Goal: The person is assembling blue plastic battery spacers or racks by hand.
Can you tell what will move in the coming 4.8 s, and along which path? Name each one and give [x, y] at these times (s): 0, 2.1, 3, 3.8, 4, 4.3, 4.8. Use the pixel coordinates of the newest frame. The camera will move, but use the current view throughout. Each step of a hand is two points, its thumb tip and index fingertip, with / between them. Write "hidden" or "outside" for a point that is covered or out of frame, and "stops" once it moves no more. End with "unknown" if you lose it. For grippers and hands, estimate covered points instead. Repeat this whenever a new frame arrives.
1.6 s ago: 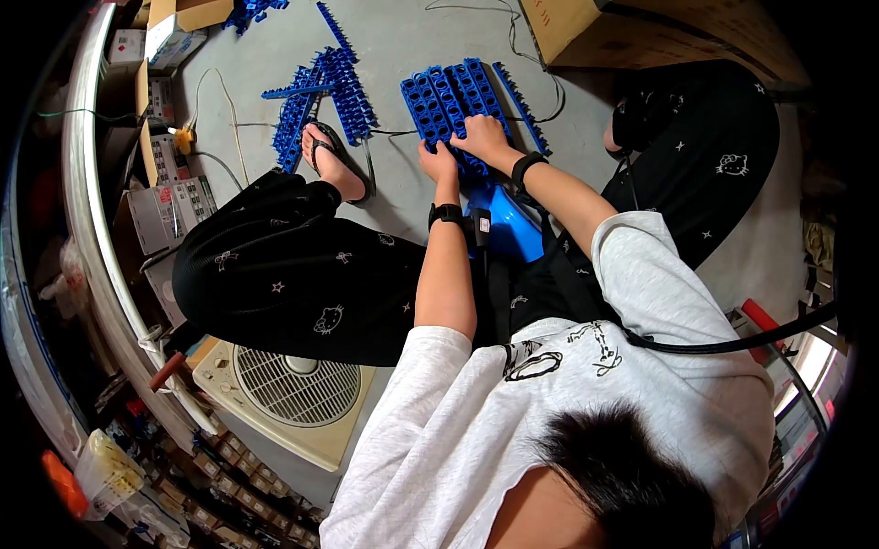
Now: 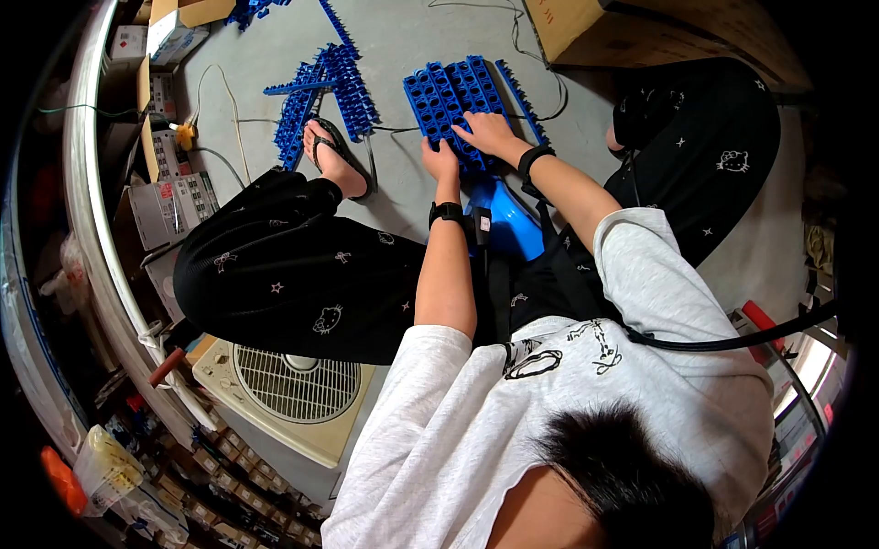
blue notched plastic spacer strip: hidden hidden [395, 108] [415, 103] [421, 101] [432, 100] [450, 100]
blue notched plastic spacer strip: [523, 104] hidden hidden [520, 100] [487, 93] [435, 97] [436, 94]

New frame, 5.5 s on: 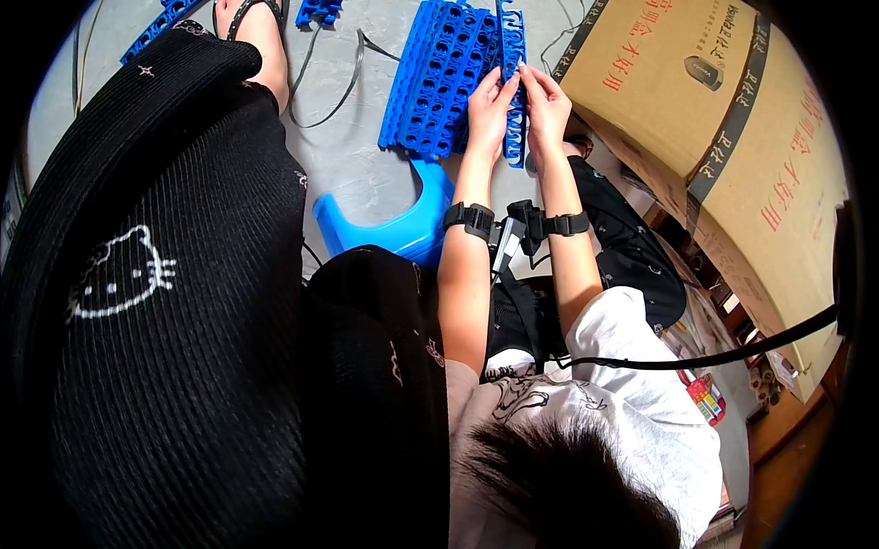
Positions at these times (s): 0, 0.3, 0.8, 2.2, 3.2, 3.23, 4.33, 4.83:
left hand: [515, 75]/[514, 61] [522, 74]/[522, 58] [525, 82]/[525, 67] [524, 84]/[526, 70] [510, 95]/[508, 85] [508, 96]/[503, 85] [462, 83]/[420, 66] [457, 83]/[419, 66]
right hand: [521, 67]/[521, 63] [527, 65]/[527, 59] [532, 69]/[535, 67] [531, 56]/[528, 54] [503, 68]/[524, 82] [502, 69]/[522, 82] [487, 65]/[504, 67] [499, 26]/[512, 29]

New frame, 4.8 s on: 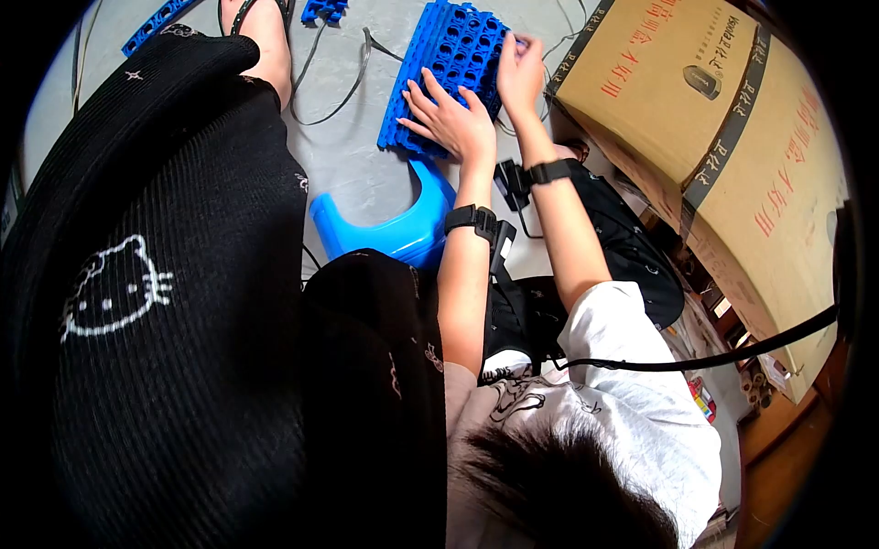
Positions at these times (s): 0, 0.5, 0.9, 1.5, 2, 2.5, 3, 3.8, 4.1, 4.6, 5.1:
blue notched plastic spacer strip: hidden [374, 68] [375, 70] [373, 70] [378, 71] [406, 72] [405, 74] [403, 75] [404, 75] [403, 76] hidden
left hand: [459, 86]/[423, 67] [425, 75]/[399, 72] [445, 81]/[422, 72] [450, 88]/[426, 75] [457, 94]/[442, 78] [460, 98]/[443, 82] [458, 97]/[440, 77] [450, 93]/[426, 77] [450, 94]/[429, 78] [451, 94]/[427, 80] [451, 91]/[415, 80]
right hand: [503, 30]/[515, 34] outside outside [400, 32]/[392, 26] [409, 45]/[398, 36] [445, 45]/[424, 46] [439, 51]/[422, 59] [443, 47]/[422, 48] [447, 47]/[433, 49] [437, 46]/[418, 42] outside

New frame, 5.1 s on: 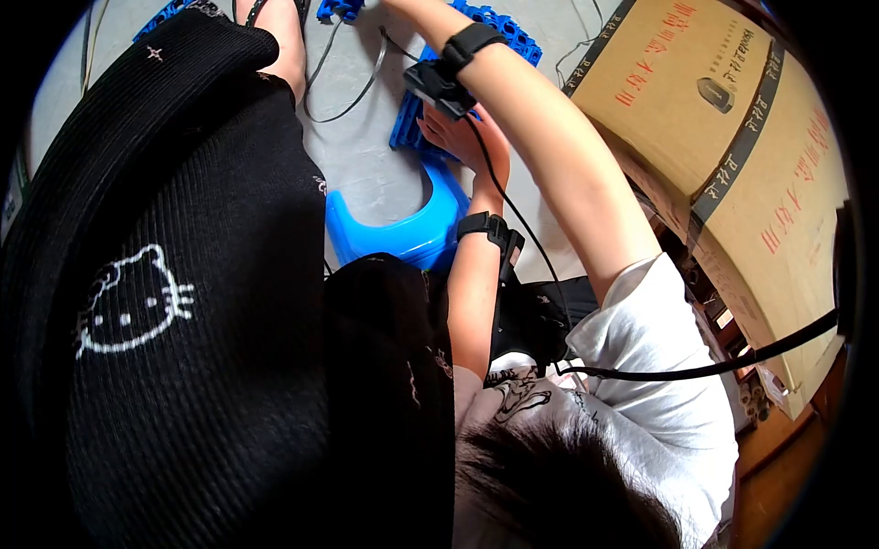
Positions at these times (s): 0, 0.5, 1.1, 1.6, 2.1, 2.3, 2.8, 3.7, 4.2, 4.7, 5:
blue notched plastic spacer strip: hidden hidden hidden [575, 81] [540, 76] [534, 69] [534, 74] [441, 62] [410, 50] [398, 40] [402, 36]
blue notched plastic spacer strip: hidden hidden outside [588, 89] [638, 114] [567, 97] [609, 94] [459, 46] [423, 37] [410, 25] [416, 22]
left hand: [468, 94]/[432, 82] [468, 97]/[436, 88] [478, 71]/[449, 55] [593, 82]/[585, 68] [559, 57]/[555, 59] [547, 58]/[551, 53] [558, 68]/[552, 73] [463, 11]/[465, 14] [425, 4]/[423, 5] [421, 5]/outside outside
right hand: outside outside outside [575, 137]/[590, 109] [622, 144]/[620, 121] [598, 140]/[596, 119] [606, 121]/[602, 100] outside outside outside outside

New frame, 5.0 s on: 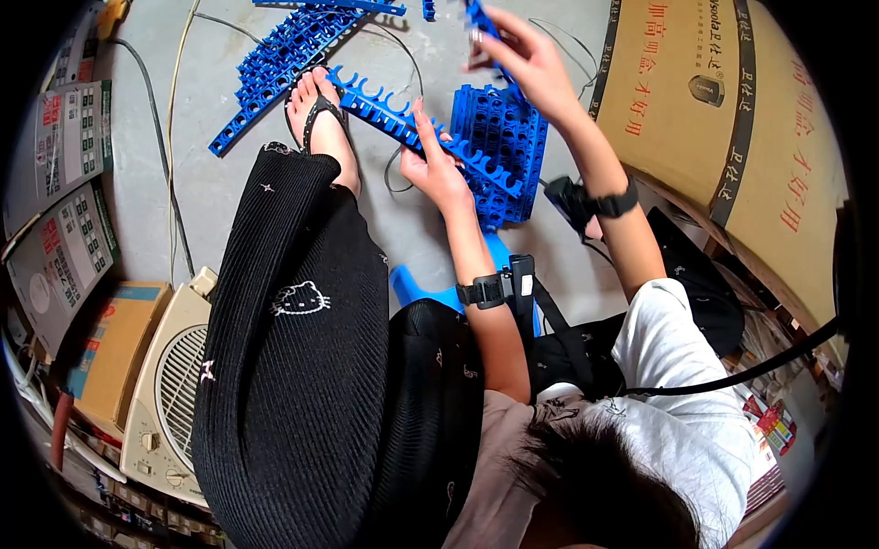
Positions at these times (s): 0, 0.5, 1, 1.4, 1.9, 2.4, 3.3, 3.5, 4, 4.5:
blue notched plastic spacer strip: [419, 143] [441, 133] [481, 142] [474, 141] [461, 148] [462, 150] [439, 132] [438, 131] [479, 142] [500, 141]
blue notched plastic spacer strip: [426, 129] [442, 111] [489, 123] [549, 150] [531, 165] [530, 163] hidden hidden hidden hidden
blue notched plastic spacer strip: [488, 34] [454, 102] [502, 120] [557, 152] [539, 167] [537, 165] hidden hidden hidden hidden
blue notched plastic spacer strip: [429, 10] [429, 10] [429, 10] [429, 10] [429, 10] [429, 10] [422, 14] [450, 25] [536, 74] [514, 132]
left hand: [419, 112]/[419, 101] [450, 106]/[467, 121] [504, 113]/[505, 115] [491, 120]/[482, 129] [477, 130]/[465, 135] [479, 136]/[470, 140] [432, 115]/[447, 115] [434, 114]/[445, 117] [466, 115]/[466, 116] [494, 114]/[493, 114]
right hand: [482, 37]/[469, 16] [489, 140]/[482, 107] [510, 158]/[524, 128] [543, 164]/[556, 157] [528, 178]/[545, 157] [528, 172]/[545, 155] outside outside/[438, 0] [540, 156]/[564, 123] [534, 196]/[553, 165]

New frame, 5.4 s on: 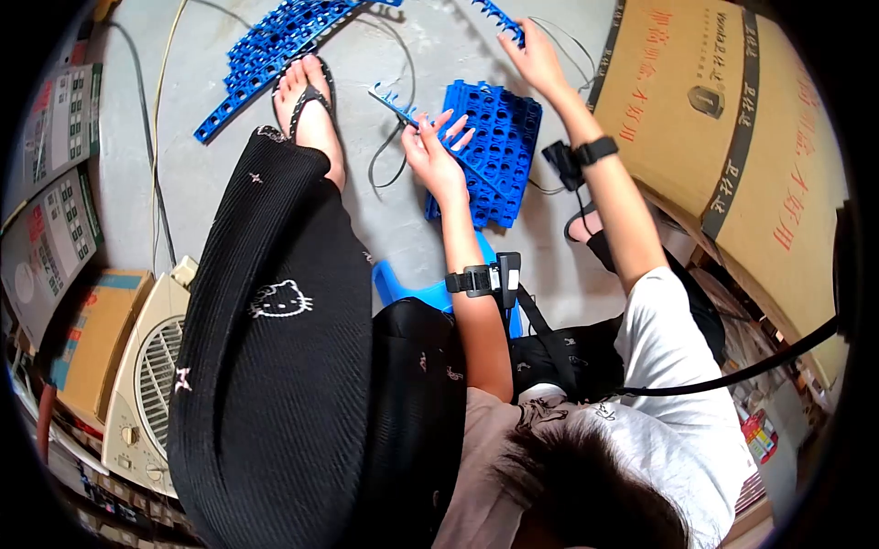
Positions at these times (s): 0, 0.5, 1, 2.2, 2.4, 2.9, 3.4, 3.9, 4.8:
blue notched plastic spacer strip: [439, 143] [405, 141] [406, 143] [426, 114] [432, 117] [431, 117] [482, 110] [506, 148] [497, 149]
blue notched plastic spacer strip: [500, 19] [470, 22] [468, 17] [468, 17] [468, 17] [477, 26] [521, 61] [530, 112] [552, 161]
blue notched plastic spacer strip: hidden hidden [358, 5] [422, 151] [422, 149] [424, 150] [493, 134] [520, 116] [543, 159]
left hand: [420, 117]/[424, 112] [388, 119]/[396, 114] [386, 123]/[394, 116] [428, 106]/[427, 102] [431, 108]/[433, 107] [432, 108]/[429, 110] [507, 115]/[498, 112] [539, 134]/[527, 134] [508, 128]/[505, 131]
right hand: [499, 36]/[514, 25] [435, 5]/outside [369, 17]/outside [490, 165]/[496, 146] [506, 75]/[515, 62] [465, 17]/[481, 8] [535, 107]/[543, 88] [534, 161]/[551, 133] [535, 173]/[554, 165]

